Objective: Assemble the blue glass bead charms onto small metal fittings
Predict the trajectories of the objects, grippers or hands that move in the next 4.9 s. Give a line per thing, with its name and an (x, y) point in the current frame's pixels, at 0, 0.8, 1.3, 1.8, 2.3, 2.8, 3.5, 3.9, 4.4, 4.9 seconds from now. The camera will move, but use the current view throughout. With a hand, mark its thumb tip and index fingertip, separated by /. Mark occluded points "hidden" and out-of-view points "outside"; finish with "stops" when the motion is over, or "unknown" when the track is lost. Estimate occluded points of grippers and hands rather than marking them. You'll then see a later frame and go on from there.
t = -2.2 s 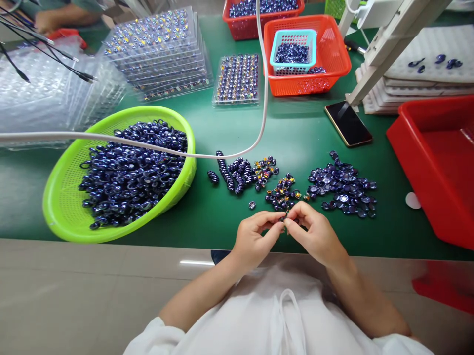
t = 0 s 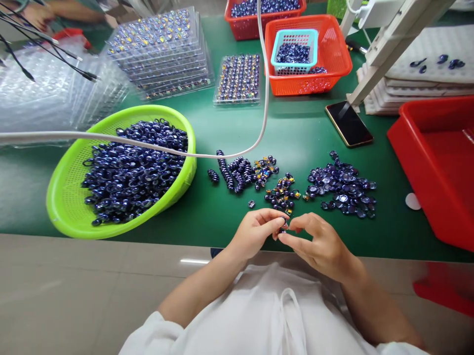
blue bead charm with metal fitting: (284, 228) (286, 229) (285, 228) (288, 228) (289, 231) (292, 226) (292, 220) (287, 220) (288, 220) (292, 223)
left hand: (289, 221)/(289, 220) (284, 226)/(293, 219) (281, 226)/(293, 217) (284, 227)/(288, 223) (284, 230)/(289, 228) (288, 223)/(290, 221) (296, 217)/(293, 214) (290, 217)/(286, 212) (289, 220)/(289, 214) (285, 224)/(294, 217)
right hand: (294, 238)/(280, 239) (295, 230)/(289, 226) (294, 226)/(288, 223) (293, 225)/(290, 226) (290, 227)/(288, 231) (326, 207)/(321, 204) (307, 219)/(302, 215) (295, 222)/(290, 219) stops

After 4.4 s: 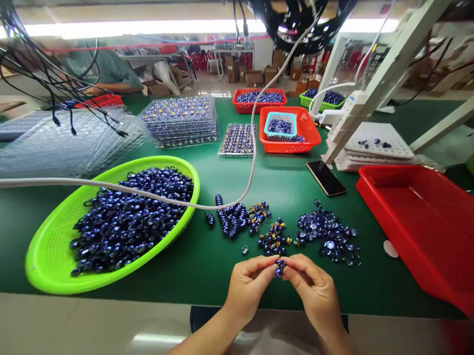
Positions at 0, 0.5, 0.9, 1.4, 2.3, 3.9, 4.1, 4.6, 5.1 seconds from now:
blue bead charm with metal fitting: (280, 268) (283, 271) (283, 272) (283, 279) (283, 281) hidden hidden hidden hidden
blue bead charm with gold fitting: hidden hidden hidden hidden hidden (279, 260) (279, 260) (279, 260) (282, 270)
left hand: (281, 267)/(281, 261) (277, 272)/(285, 264) (278, 273)/(283, 267) (275, 277)/(284, 272) (283, 272)/(279, 274) (162, 216)/(135, 197) (199, 228)/(194, 211) (272, 270)/(276, 258) (281, 276)/(285, 271)
right hand: (285, 270)/(280, 266) (286, 270)/(281, 265) (284, 271)/(280, 262) (282, 274)/(277, 267) (285, 277)/(281, 266) (299, 258)/(293, 247) (291, 259)/(285, 253) (287, 257)/(283, 257) (288, 271)/(289, 269)

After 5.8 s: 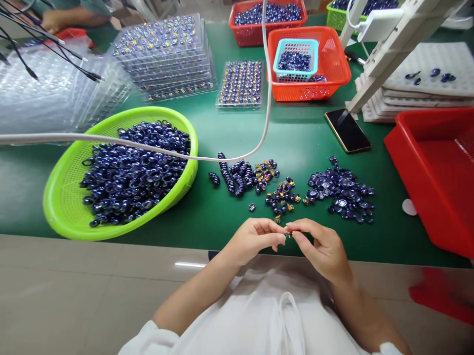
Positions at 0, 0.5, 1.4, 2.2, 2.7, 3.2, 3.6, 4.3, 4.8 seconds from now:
blue bead charm with gold fitting: (287, 235) (284, 236) (281, 235) (286, 232) (288, 228) (286, 228) (282, 225) (278, 227) (284, 225)
left hand: (287, 240)/(286, 237) (281, 237)/(280, 234) (284, 220)/(281, 216) (287, 224)/(283, 216) (286, 230)/(289, 221) (286, 231)/(290, 223) (283, 227)/(284, 219) (280, 224)/(280, 221) (290, 225)/(289, 218)
right hand: (294, 234)/(287, 229) (292, 238)/(286, 237) (289, 239)/(282, 236) (293, 232)/(289, 232) (292, 226)/(292, 228) (289, 226)/(292, 232) (284, 223)/(287, 228) (289, 231)/(286, 229) (291, 225)/(290, 228)

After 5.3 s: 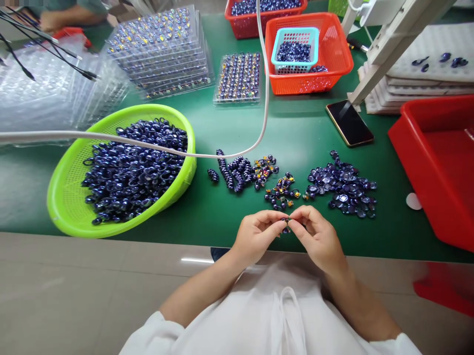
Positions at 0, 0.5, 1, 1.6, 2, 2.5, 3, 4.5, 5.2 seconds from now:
blue bead charm with gold fitting: (286, 224) (285, 232) (288, 230) (288, 231) (289, 230) (293, 230) (296, 226) (283, 219) (291, 225)
left hand: (289, 224)/(289, 220) (290, 223)/(289, 220) (291, 229)/(292, 222) (286, 229)/(294, 223) (285, 228)/(294, 223) (287, 229)/(296, 225) (293, 224)/(298, 220) (285, 218)/(284, 209) (287, 227)/(291, 217)
right hand: (292, 222)/(291, 222) (297, 238)/(286, 237) (297, 230)/(292, 226) (296, 227)/(292, 226) (296, 226)/(291, 226) (296, 225)/(293, 226) (332, 206)/(333, 200) (292, 220)/(288, 216) (290, 220)/(288, 216)

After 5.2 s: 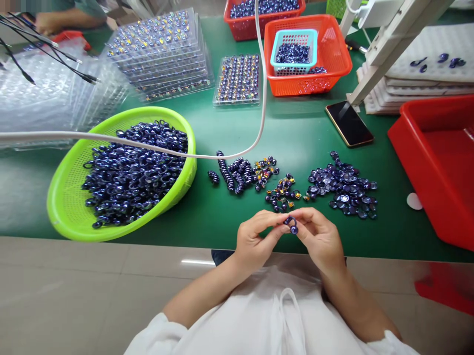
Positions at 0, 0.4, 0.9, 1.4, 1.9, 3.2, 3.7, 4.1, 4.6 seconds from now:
blue bead charm with gold fitting: (292, 226) (291, 229) (291, 221) (291, 232) (288, 235) hidden hidden hidden hidden
small gold fitting with blue bead: hidden hidden hidden hidden hidden hidden (293, 211) (289, 226) (284, 252)
left hand: (288, 228)/(292, 218) (285, 227)/(292, 221) (288, 226)/(287, 222) (290, 225)/(287, 222) (303, 248)/(304, 230) (179, 169)/(164, 139) (285, 227)/(282, 207) (291, 232)/(290, 228) (292, 259)/(288, 258)
right hand: (291, 222)/(288, 217) (291, 223)/(284, 215) (297, 224)/(289, 217) (293, 230)/(288, 223) (291, 242)/(284, 238) (302, 197)/(297, 189) (303, 211)/(300, 213) (296, 232)/(293, 215) (290, 251)/(281, 254)

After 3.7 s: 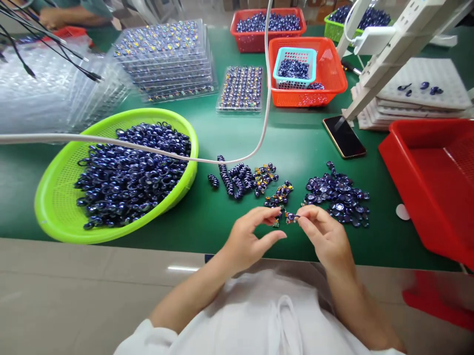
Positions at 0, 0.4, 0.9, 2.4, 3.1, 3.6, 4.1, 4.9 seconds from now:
small gold fitting with blue bead: (291, 217) (288, 232) (283, 257) (284, 237) (275, 243) (261, 248) (259, 239) (283, 240)
stack of blue bead shells: (249, 180) (249, 180) (249, 180) (250, 206) (267, 216) (265, 215) (261, 209) (259, 209)
left hand: (284, 232)/(282, 213) (290, 237)/(288, 234) (290, 264)/(286, 264) (243, 214)/(249, 214) (258, 212)/(266, 209) (245, 213)/(254, 218) (246, 208)/(253, 204) (279, 228)/(282, 219)
right hand: (301, 217)/(298, 219) (294, 238)/(292, 221) (288, 257)/(279, 260) (289, 235)/(288, 240) (280, 243)/(277, 244) (270, 245)/(266, 250) (267, 238)/(262, 244) (290, 241)/(285, 242)

